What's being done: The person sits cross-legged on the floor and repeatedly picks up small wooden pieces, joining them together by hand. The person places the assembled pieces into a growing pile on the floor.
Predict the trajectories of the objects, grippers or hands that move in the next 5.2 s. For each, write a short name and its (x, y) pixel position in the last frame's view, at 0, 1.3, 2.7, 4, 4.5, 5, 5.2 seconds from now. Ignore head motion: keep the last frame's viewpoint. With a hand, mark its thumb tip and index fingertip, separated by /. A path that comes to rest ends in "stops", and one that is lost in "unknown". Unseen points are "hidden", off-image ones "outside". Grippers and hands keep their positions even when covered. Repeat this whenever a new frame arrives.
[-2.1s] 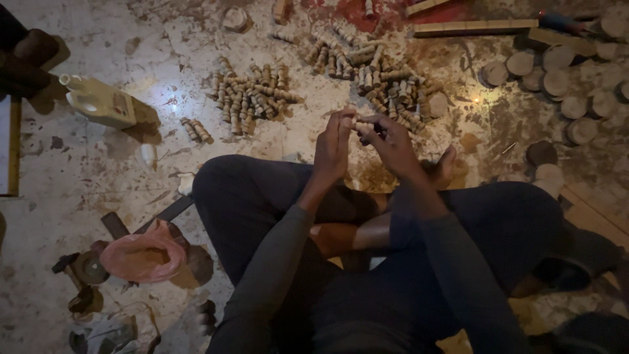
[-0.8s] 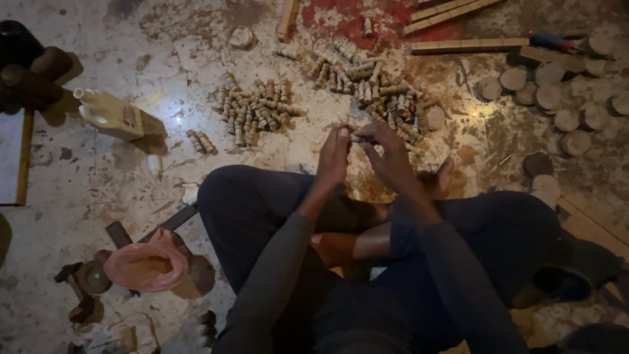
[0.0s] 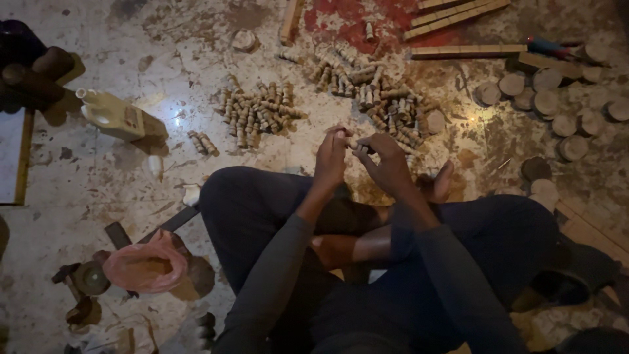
small turned wooden piece: (355, 145) (351, 143) (356, 141) (358, 143) (373, 133) (361, 135) (358, 135)
small grey sandpaper scrap: (365, 149) hidden (368, 146) (375, 144) (365, 130) (371, 143) hidden
left hand: (340, 131)/(349, 130) (339, 127)/(349, 126) (342, 130)/(352, 125) (335, 132)/(350, 137) (329, 122)/(345, 118) (343, 127)/(354, 123) (345, 131)/(354, 124)
right hand: (356, 153)/(361, 142) (355, 152)/(359, 143) (355, 147)/(362, 140) (357, 144)/(358, 143) (365, 136)/(364, 132) (361, 145)/(365, 140) (360, 148)/(364, 144)

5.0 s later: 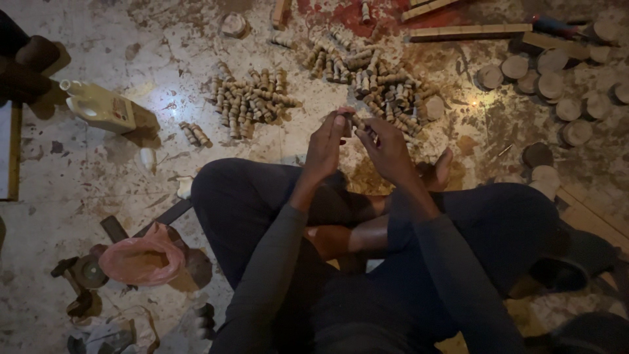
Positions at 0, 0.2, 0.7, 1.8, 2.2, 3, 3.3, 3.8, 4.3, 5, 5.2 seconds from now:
small turned wooden piece: (358, 123) (354, 123) (354, 128) (353, 137) stops
left hand: (338, 115)/(350, 111) (341, 119)/(350, 111) (344, 121)/(351, 116) (345, 124)/(351, 119) (341, 121)/(349, 119) (344, 121)/(351, 118) (342, 119)/(351, 118) (339, 119)/(348, 118) (343, 121)/(349, 118) (351, 127)/(355, 122) (347, 124)/(353, 123)
right hand: (358, 133)/(362, 128) (357, 137)/(361, 132) (359, 126)/(356, 136) (354, 145)/(354, 137) (353, 139)/(349, 137) (355, 140)/(356, 133) (358, 130)/(352, 143) (351, 140)/(357, 134) (351, 144)/(355, 144) (356, 146)/(358, 137) (353, 145)/(353, 141)

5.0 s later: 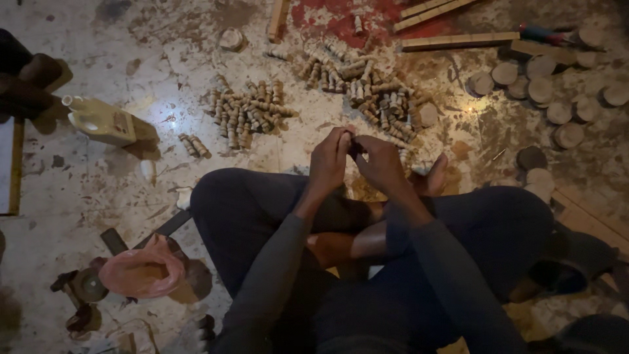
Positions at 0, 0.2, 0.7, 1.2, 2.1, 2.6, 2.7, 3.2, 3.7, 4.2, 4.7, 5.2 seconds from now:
small turned wooden piece: (353, 143) (348, 143) (352, 141) (350, 141) (346, 141) (341, 135) (343, 135) (343, 135) (339, 133) (356, 124) (346, 126) (347, 128)
left hand: (347, 135)/(351, 130) (343, 132)/(349, 131) (345, 133)/(350, 131) (344, 131)/(348, 128) (340, 130)/(342, 130) (330, 124)/(342, 126) (334, 123)/(344, 121) (334, 126)/(343, 131) (321, 123)/(333, 127) (318, 119)/(334, 109) (322, 121)/(335, 117) (333, 129)/(338, 109)
right hand: (353, 153)/(354, 145) (350, 153)/(349, 149) (357, 149)/(357, 143) (354, 151)/(355, 145) (348, 147)/(347, 148) (349, 145)/(352, 139) (349, 145)/(354, 141) (349, 147)/(351, 141) (347, 147)/(348, 138) (355, 133)/(360, 122) (353, 137)/(359, 128) (355, 137)/(358, 129)

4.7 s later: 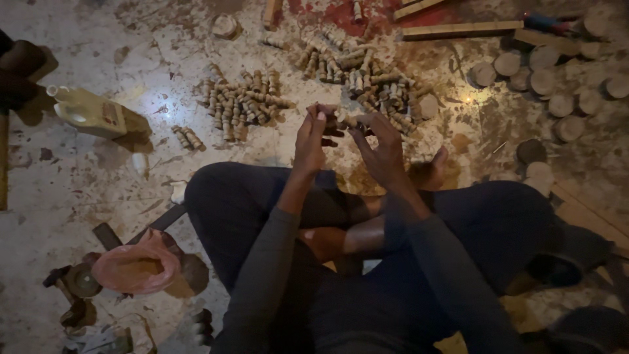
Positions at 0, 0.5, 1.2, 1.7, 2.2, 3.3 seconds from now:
small turned wooden piece: (345, 118) (346, 120) (355, 132) (348, 129) (348, 129) (353, 127)
small grey sandpaper scrap: (355, 110) (352, 107) (354, 124) (355, 135) (359, 134) (370, 125)
left hand: (320, 113)/(334, 109) (332, 122)/(337, 100) (345, 125)/(351, 108) (341, 121)/(349, 116) (340, 121)/(346, 122) (341, 114)/(349, 121)
right hand: (351, 130)/(358, 120) (354, 129)/(357, 121) (360, 132)/(355, 140) (353, 138)/(355, 135) (352, 135)/(354, 129) (361, 127)/(361, 125)

